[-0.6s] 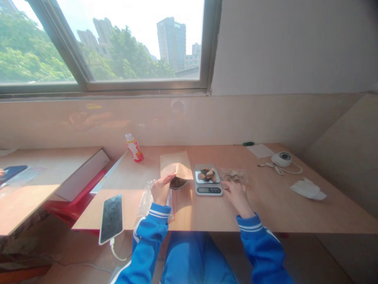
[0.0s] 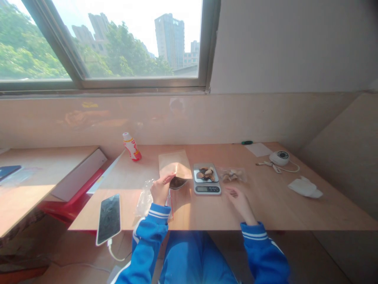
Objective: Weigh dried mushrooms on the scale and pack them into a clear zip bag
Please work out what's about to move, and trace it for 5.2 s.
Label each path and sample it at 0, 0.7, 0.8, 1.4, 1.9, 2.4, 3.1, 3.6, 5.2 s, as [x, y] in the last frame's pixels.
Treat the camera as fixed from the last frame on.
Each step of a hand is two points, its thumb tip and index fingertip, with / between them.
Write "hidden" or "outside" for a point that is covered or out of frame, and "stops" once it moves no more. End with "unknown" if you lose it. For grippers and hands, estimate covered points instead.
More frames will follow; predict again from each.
clear zip bag: hidden hidden hidden [160, 201] [160, 201] [183, 191] [192, 183] [189, 188] [187, 195]
left hand: [170, 178]/[174, 175] [170, 178]/[174, 175] [170, 178]/[174, 175] [170, 186]/[173, 183] [173, 201]/[178, 199] [189, 201]/[194, 190] [181, 189]/[181, 181] [183, 188]/[182, 179] [182, 194]/[182, 186]
right hand: [226, 192]/[225, 189] [221, 170]/[220, 171] [224, 174]/[222, 174] [225, 189]/[221, 189] [201, 197]/[197, 198] [196, 193]/[190, 192] [210, 187]/[206, 187] [214, 177]/[215, 174] [199, 178]/[200, 167]

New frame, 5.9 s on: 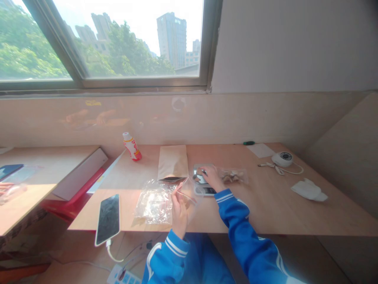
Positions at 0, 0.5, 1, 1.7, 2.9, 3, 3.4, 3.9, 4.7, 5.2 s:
clear zip bag: [186, 195] [186, 194] [183, 195] [186, 196] [193, 199] [195, 196] [197, 192] [199, 190] stops
pile of dried mushrooms: [201, 174] [189, 185] [185, 192] [188, 196] [194, 201] [197, 199] [198, 196] [197, 194] [200, 198] [201, 198]
right hand: [203, 172]/[200, 169] [199, 171]/[195, 166] [198, 174]/[196, 172] [212, 175]/[209, 172] [203, 181]/[202, 183] [208, 177]/[206, 178] [203, 181]/[201, 179] [217, 178]/[212, 177] [222, 179]/[218, 180] [222, 179]/[220, 180]

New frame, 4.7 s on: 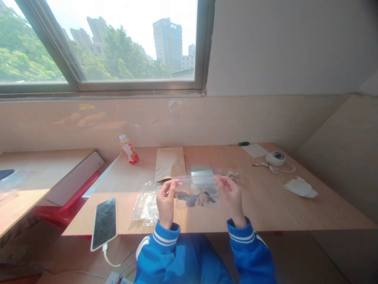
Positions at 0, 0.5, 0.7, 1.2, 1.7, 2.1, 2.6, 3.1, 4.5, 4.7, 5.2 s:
left hand: [176, 182]/[178, 181] [174, 183]/[177, 183] [176, 182]/[180, 183] [181, 184]/[182, 185] [180, 184]/[182, 186] [179, 185]/[183, 186] [185, 187]/[186, 186] [185, 187]/[184, 186] [191, 193]/[189, 190] [192, 193]/[190, 194] [192, 193]/[190, 193]
right hand: [218, 179]/[214, 179] [218, 179]/[216, 180] [219, 177]/[215, 179] [212, 180]/[211, 180] [214, 182]/[214, 184] [217, 181]/[215, 182] [211, 184]/[209, 184] [210, 184]/[210, 187] [207, 189]/[204, 184] [203, 191]/[199, 189] [201, 189]/[200, 191]

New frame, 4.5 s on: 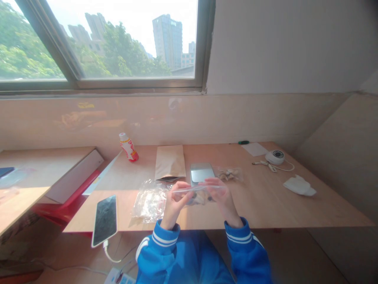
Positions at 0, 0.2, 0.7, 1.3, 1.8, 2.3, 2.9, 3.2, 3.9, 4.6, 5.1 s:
clear zip bag: [198, 194] [198, 194] [197, 195] [196, 194] [194, 193] [199, 199] [236, 192] stops
pile of dried mushrooms: [199, 197] [198, 198] [198, 198] [196, 198] [194, 196] [199, 203] [236, 193] stops
left hand: [191, 191]/[189, 188] [192, 190]/[190, 191] [192, 190]/[190, 191] [194, 191]/[194, 192] [194, 187]/[193, 188] [185, 182]/[189, 196] [180, 186]/[184, 188] [167, 186]/[168, 178] [168, 172]/[170, 167] [165, 166]/[166, 163] [170, 174]/[170, 170]
right hand: [207, 186]/[204, 182] [203, 189]/[199, 187] [201, 187]/[200, 189] [198, 189]/[195, 189] [195, 185]/[194, 188] [213, 181]/[202, 193] [243, 174]/[246, 176] [237, 186]/[243, 181] [174, 186]/[171, 176] [172, 182]/[166, 178] unknown

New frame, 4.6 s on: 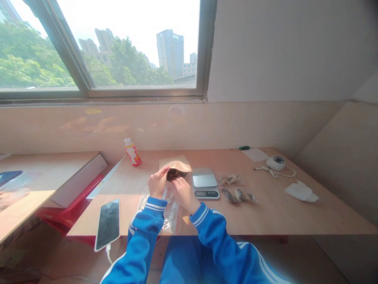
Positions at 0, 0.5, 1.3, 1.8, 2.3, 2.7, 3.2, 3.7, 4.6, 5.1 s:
handful of dried mushrooms: hidden hidden [181, 184] [208, 173] stops
dark dried mushroom piece: hidden hidden hidden hidden hidden hidden hidden hidden [196, 185] [211, 176]
left hand: [168, 170]/[168, 168] [173, 178]/[173, 174] [173, 177]/[173, 173] [167, 175]/[167, 172] [168, 175]/[169, 173] [169, 177]/[170, 174] [174, 182]/[174, 178] [174, 181]/[175, 178] [171, 179]/[171, 176] [171, 179]/[171, 177]

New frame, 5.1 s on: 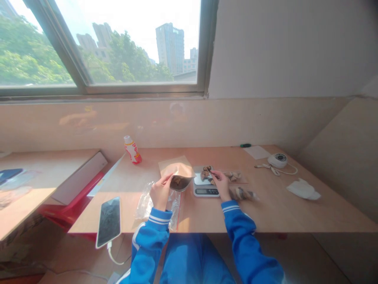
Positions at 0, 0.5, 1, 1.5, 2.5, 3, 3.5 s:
dark dried mushroom piece: [211, 174] [214, 181] stops
right hand: [212, 174]/[212, 172] [200, 181]/[195, 179] [185, 188]/[179, 187] [181, 186]/[177, 187] [198, 173]/[195, 170] unknown

